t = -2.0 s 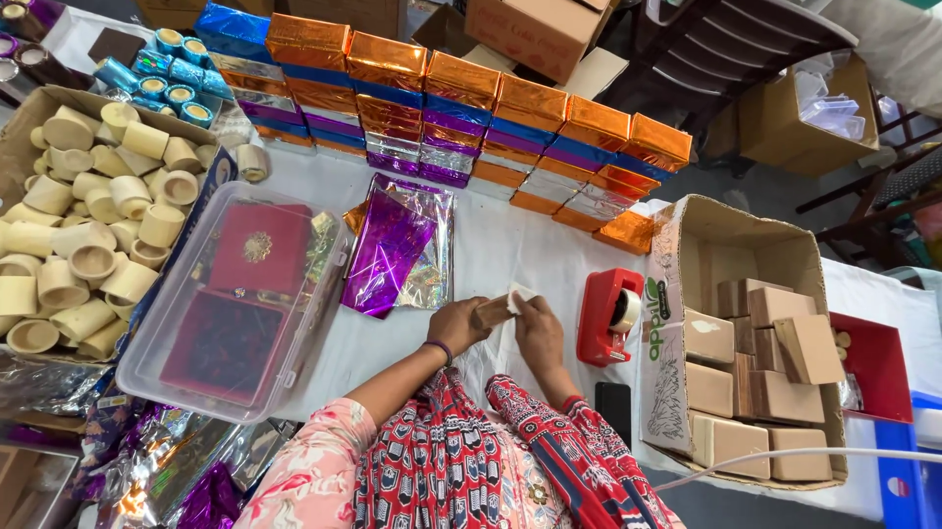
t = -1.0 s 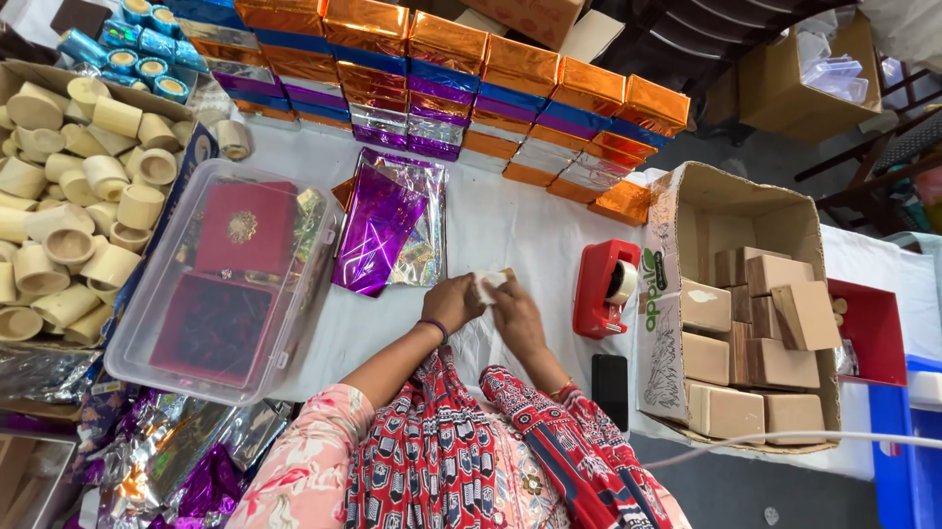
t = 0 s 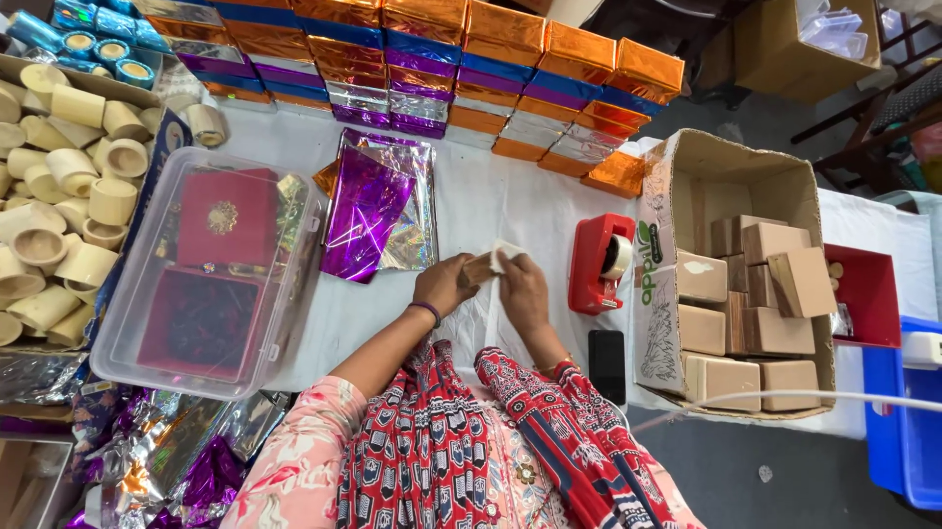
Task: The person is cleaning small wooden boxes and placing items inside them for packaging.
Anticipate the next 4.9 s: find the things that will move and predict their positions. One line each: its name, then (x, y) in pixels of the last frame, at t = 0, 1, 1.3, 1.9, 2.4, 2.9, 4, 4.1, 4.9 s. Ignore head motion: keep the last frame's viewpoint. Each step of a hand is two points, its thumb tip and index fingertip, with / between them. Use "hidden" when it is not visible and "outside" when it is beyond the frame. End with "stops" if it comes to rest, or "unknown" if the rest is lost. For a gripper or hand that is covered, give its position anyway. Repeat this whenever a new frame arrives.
small white cloth: (503, 256) (494, 250) (492, 246) (511, 275) (504, 253) (464, 273) (487, 267) (491, 261) (492, 260)
left hand: (477, 290)/(474, 260) (450, 302)/(448, 271) (365, 158)/(280, 139) (467, 293)/(450, 257) (455, 302)/(445, 271) (467, 298)/(460, 268) stops
right hand: (505, 276)/(499, 253) (472, 278)/(498, 238) (466, 288)/(501, 235) (519, 252)/(506, 250) (507, 267)/(506, 250) (464, 293)/(469, 261) (479, 290)/(486, 260) stops

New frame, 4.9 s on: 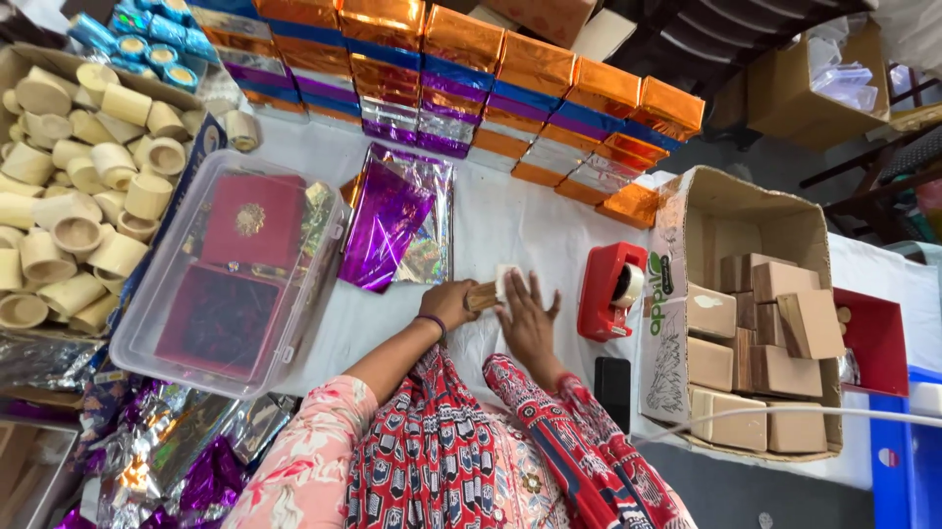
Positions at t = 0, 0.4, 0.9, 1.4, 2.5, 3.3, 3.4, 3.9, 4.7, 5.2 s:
small white cloth: (508, 279) (513, 282) (508, 287) (483, 292) (480, 304) (472, 299) (481, 306) (507, 300) (475, 307) (472, 308)
right hand: (496, 306)/(507, 275) (501, 306)/(512, 274) (486, 318)/(507, 280) (468, 321)/(485, 284) (488, 326)/(486, 297) (471, 325)/(479, 291) (482, 329)/(489, 297) (502, 326)/(506, 297) (477, 334)/(481, 303) (473, 335)/(477, 302)

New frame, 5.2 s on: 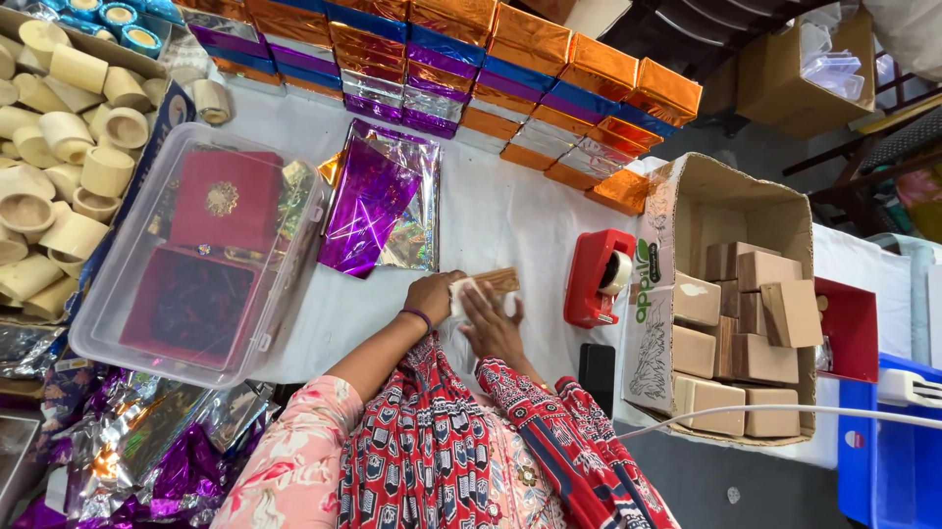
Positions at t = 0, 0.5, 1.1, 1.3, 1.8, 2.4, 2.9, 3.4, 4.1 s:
small hinged wooden box: (492, 284) (492, 284) (475, 289) (471, 290) (470, 290) (494, 287) (488, 293) (491, 299) (500, 302)
small white cloth: (462, 294) (461, 294) (495, 286) (493, 275) (497, 273) (459, 287) (520, 287) (524, 274) (522, 269)
left hand: (460, 297)/(465, 278) (460, 293)/(465, 279) (466, 304)/(463, 283) (468, 310)/(464, 279) (467, 310)/(465, 281) (458, 303)/(451, 289) (476, 303)/(470, 283) (475, 319)/(470, 285) (495, 322)/(480, 284)
right hand: (463, 322)/(468, 288) (459, 322)/(466, 288) (487, 313)/(496, 280) (481, 297)/(496, 266) (483, 298)/(496, 268) (454, 313)/(462, 278) (521, 291)/(514, 284) (512, 303)/(526, 276) (521, 305)/(516, 273)

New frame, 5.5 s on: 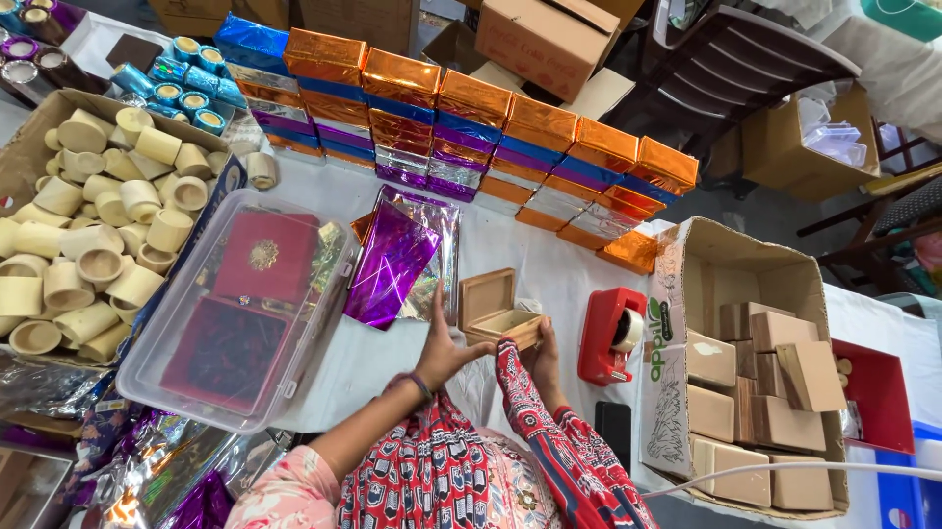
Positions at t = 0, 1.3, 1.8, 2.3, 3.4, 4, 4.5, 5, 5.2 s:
small white cloth: (530, 307) (483, 329) (500, 340) (528, 327) (494, 340) (532, 326) (499, 334) (492, 335) (516, 325)
left hand: (494, 352)/(452, 282) (492, 344)/(492, 322) (495, 355)/(493, 345) (496, 351)/(495, 305) (474, 320)/(475, 284) (474, 313)/(479, 284) (474, 310)/(475, 279) (469, 305)/(476, 281) (465, 300)/(475, 281)
right hand: (546, 321)/(522, 317) (491, 347)/(483, 327) (511, 343)/(503, 328) (537, 324)/(528, 319) (489, 357)/(498, 321) (512, 343)/(531, 311) (483, 361)/(507, 316) (499, 344)/(496, 319) (524, 330)/(520, 307)

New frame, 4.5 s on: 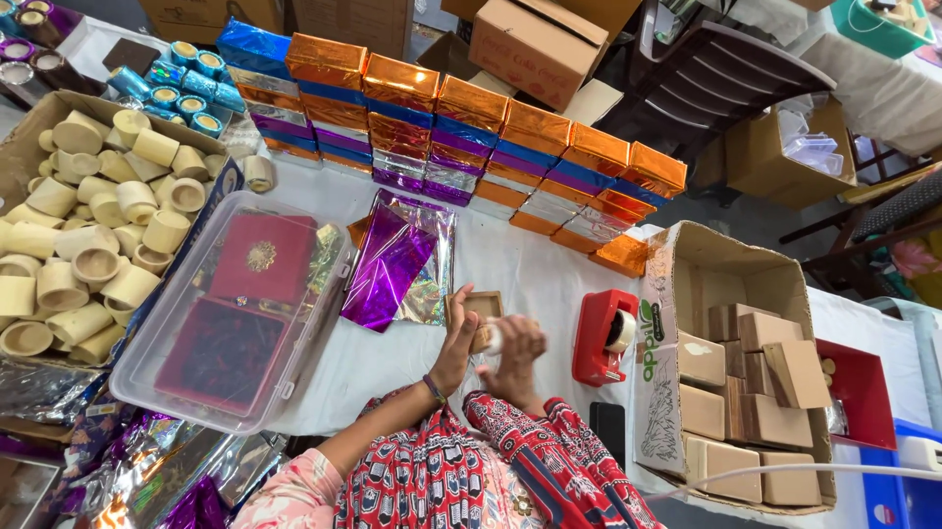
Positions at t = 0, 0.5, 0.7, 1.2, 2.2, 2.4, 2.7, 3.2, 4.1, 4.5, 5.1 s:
small hinged wooden box: (484, 316) (491, 315) (480, 319) (494, 317) (477, 320) (502, 322) (489, 321) (508, 327) (487, 319) (483, 320) (483, 328)
small white cloth: (493, 338) (486, 339) (509, 328) (477, 339) (518, 324) (483, 347) (495, 340) (475, 346) (480, 346) (466, 346) (475, 350)
left hand: (469, 314)/(469, 284) (463, 309)/(470, 286) (459, 304)/(469, 286) (462, 305)/(477, 291) (462, 311)/(468, 292) (470, 312)/(481, 295) (465, 310)/(482, 300) (464, 311)/(487, 309) (489, 362)/(482, 334) (470, 362)/(464, 346) (467, 363)/(468, 349)
right hand: (478, 365)/(501, 320) (494, 348)/(490, 323) (518, 334)/(513, 312) (490, 349)/(486, 322) (520, 336)/(517, 313) (481, 357)/(486, 327) (509, 343)/(509, 321) (476, 361)/(475, 337) (487, 346)/(484, 327) (469, 358)/(466, 336) (478, 360)/(477, 340)

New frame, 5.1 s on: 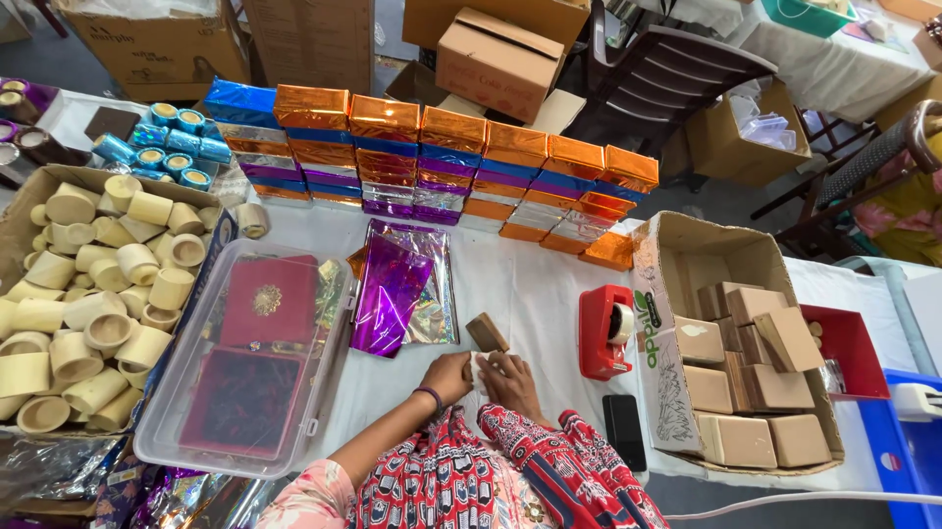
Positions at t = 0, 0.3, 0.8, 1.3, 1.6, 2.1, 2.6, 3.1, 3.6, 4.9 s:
small white cloth: (480, 364) (479, 369) (480, 361) (500, 352) (491, 353) (472, 361) (498, 350) (500, 355) (481, 360) (492, 359)
right hand: (484, 374)/(481, 355) (487, 366)/(481, 357) (477, 374)/(475, 361) (498, 358)/(497, 346) (495, 360)/(492, 350) (478, 369)/(473, 357) (500, 358)/(498, 353) (503, 365)/(500, 353) (488, 367)/(484, 354) (496, 370)/(495, 360)

